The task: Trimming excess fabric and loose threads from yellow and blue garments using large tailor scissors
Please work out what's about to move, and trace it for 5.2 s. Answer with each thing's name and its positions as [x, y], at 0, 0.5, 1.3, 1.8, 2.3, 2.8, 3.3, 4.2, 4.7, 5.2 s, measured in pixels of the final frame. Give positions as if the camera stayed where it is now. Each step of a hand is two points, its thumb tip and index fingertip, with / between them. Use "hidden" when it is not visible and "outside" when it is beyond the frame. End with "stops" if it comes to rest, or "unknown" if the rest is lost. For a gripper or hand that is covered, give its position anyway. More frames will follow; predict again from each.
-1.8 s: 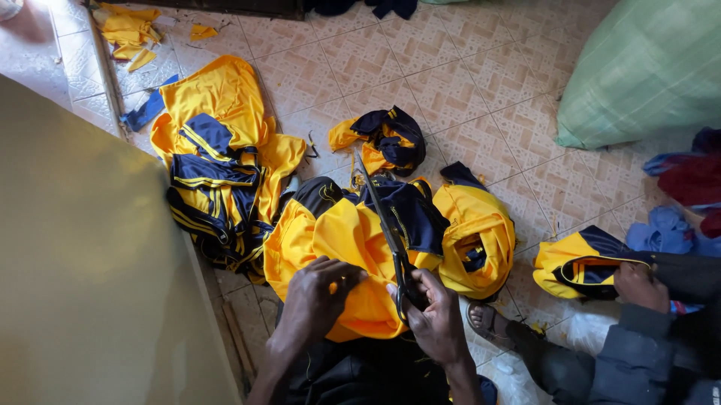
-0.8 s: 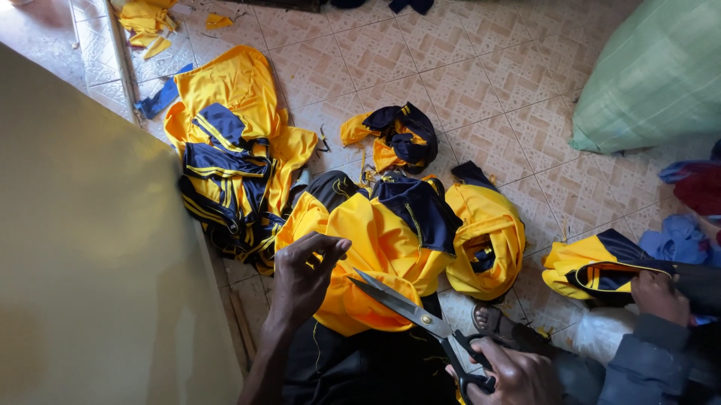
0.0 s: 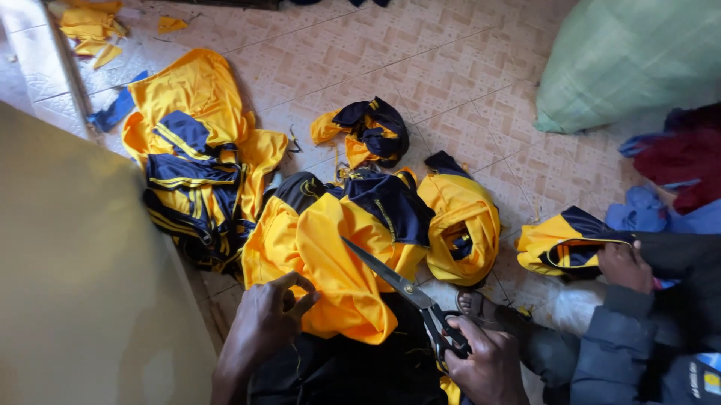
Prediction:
large black-handled tailor scissors: [412, 294] [406, 293] [387, 309] [384, 307] [384, 304] [380, 315] [379, 312] [389, 312] [385, 306] [407, 297]
yellow and navy shirt: [344, 250] [330, 255] [330, 253] [332, 250] [333, 247] [334, 247] [335, 251] [337, 251] [336, 252] [319, 243]
left hand: [313, 298]/[309, 293] [312, 275]/[304, 254] [305, 270]/[284, 227] [310, 273]/[290, 229] [306, 272]/[287, 231] [294, 269]/[273, 228] [300, 267]/[286, 238] [288, 256]/[291, 236] [317, 272]/[300, 238] [252, 249]/[217, 194]
right hand: [452, 347]/[451, 321] [445, 345]/[445, 330] [420, 337]/[420, 335] [400, 354]/[417, 343] [394, 359]/[418, 348] [392, 364]/[415, 352] [386, 367]/[410, 356] [414, 359]/[425, 345] [410, 357]/[418, 344] [412, 363]/[421, 343]

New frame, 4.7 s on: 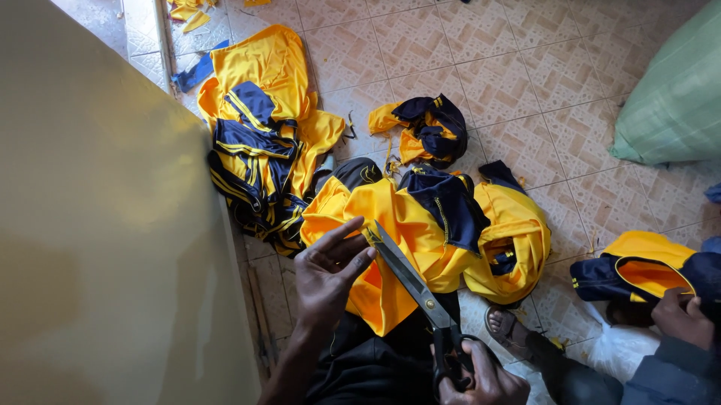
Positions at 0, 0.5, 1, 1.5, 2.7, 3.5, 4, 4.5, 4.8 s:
large black-handled tailor scissors: [430, 304] [455, 299] [436, 303] [424, 307] [485, 246] [457, 239] [467, 318] [479, 328] [475, 309]
yellow and navy shirt: [397, 241] [389, 229] [393, 229] [394, 228] [396, 261] [395, 253] [391, 246] [394, 247] [391, 236]
left hand: [375, 257]/[362, 220] [324, 223]/[299, 164] [334, 228]/[336, 224] [354, 257]/[333, 221] [371, 277]/[368, 272] [406, 301]/[403, 298] [362, 258]/[359, 261] [381, 253]/[379, 262] [391, 262]/[388, 266]
right hand: [449, 360]/[461, 348] [452, 366]/[463, 348] [445, 354]/[458, 353] [458, 367]/[462, 346] [442, 312]/[456, 298] [434, 288]/[442, 280] [495, 380]/[518, 359] [649, 351]/[647, 332] [608, 386]/[600, 368]

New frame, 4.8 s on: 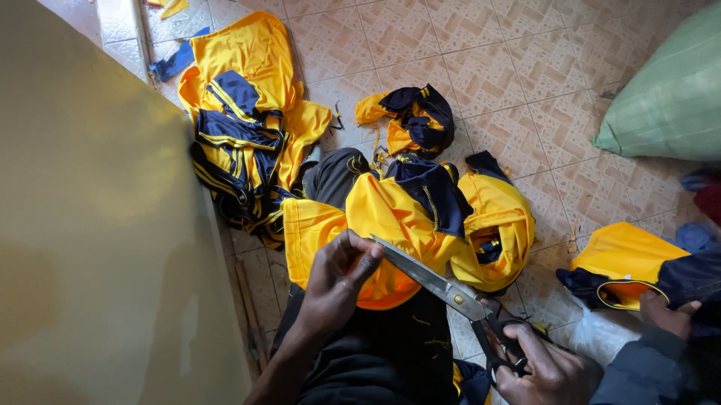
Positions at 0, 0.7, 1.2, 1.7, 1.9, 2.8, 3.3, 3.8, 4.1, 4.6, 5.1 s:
large black-handled tailor scissors: [460, 299] [453, 284] [564, 273] [502, 263] [490, 267] [477, 276] [487, 268] [442, 276] [443, 290] [448, 288] [454, 293]
yellow and navy shirt: [383, 227] [383, 241] [408, 258] [391, 258] [389, 263] [388, 262] [380, 263] [379, 263] [382, 268] [389, 264] [387, 262]
left hand: [383, 253]/[380, 257] [439, 342]/[429, 331] [286, 254]/[284, 239] [279, 225]/[278, 206] [266, 240]/[264, 222] [352, 193]/[364, 183] [361, 204]/[355, 176] [373, 210]/[380, 186] [374, 208]/[381, 197] [395, 223]/[402, 213] [385, 224]/[382, 198]
right hand: [583, 370]/[576, 354] [446, 348]/[467, 321] [526, 333]/[537, 322] [488, 302]/[493, 303] [476, 304]/[481, 308] [466, 312]/[472, 314] [469, 315]/[495, 318] [432, 329]/[456, 326] [461, 359]/[478, 335] [477, 360]/[481, 335] [472, 363]/[486, 338]

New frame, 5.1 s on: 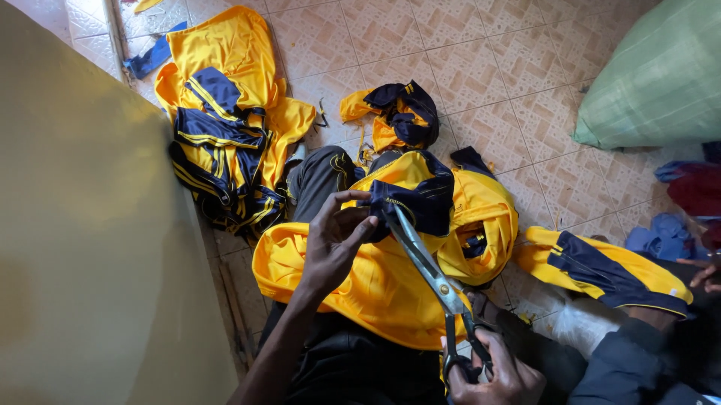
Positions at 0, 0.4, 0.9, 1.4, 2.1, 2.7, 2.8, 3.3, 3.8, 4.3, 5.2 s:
large black-handled tailor scissors: [444, 290] [454, 280] [467, 265] [626, 285] [523, 276] [457, 257] [459, 256] [454, 253] [447, 260] [397, 273] [373, 276]
yellow and navy shirt: [377, 261] [382, 261] [391, 255] [408, 208] [363, 223] [363, 219] [357, 220] [354, 221] [353, 219] [353, 217] [368, 220]
left hand: [375, 223]/[371, 197] [392, 260]/[396, 241] [394, 272]/[387, 256] [315, 142]/[305, 117] [269, 293]/[265, 281] [269, 213]/[281, 214] [247, 212]/[257, 216] [204, 209]/[214, 203] [210, 213]/[218, 208] [249, 220]/[220, 178] [301, 228]/[291, 197]
right hand: [462, 359]/[475, 334] [454, 340]/[474, 334] [447, 318]/[456, 312] [569, 323]/[587, 321] [507, 316]/[520, 323] [457, 309]/[471, 307] [458, 310]/[472, 306] [455, 307]/[469, 303] [450, 315]/[459, 308] [407, 325]/[423, 314] [378, 329]/[397, 315]

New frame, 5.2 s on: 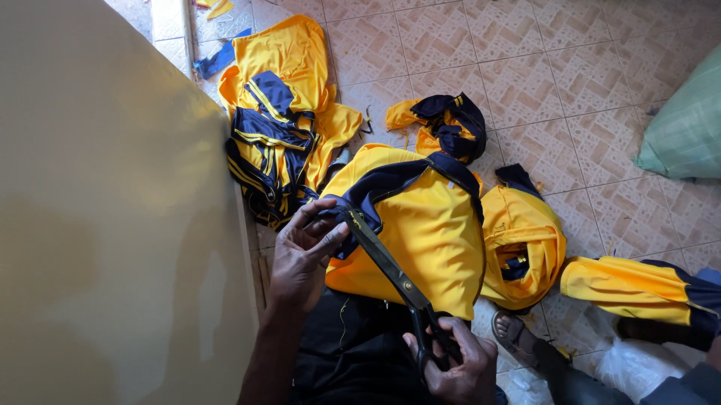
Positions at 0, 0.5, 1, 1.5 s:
large black-handled tailor scissors: [408, 288] [410, 288] [422, 280] [498, 233]
left hand: [342, 234]/[334, 203] [346, 235]/[337, 206] [327, 236]/[315, 206] [347, 203]/[340, 187]
right hand: [409, 342]/[431, 331] [410, 341]/[434, 334] [424, 331]/[440, 331] [489, 275]/[505, 274]

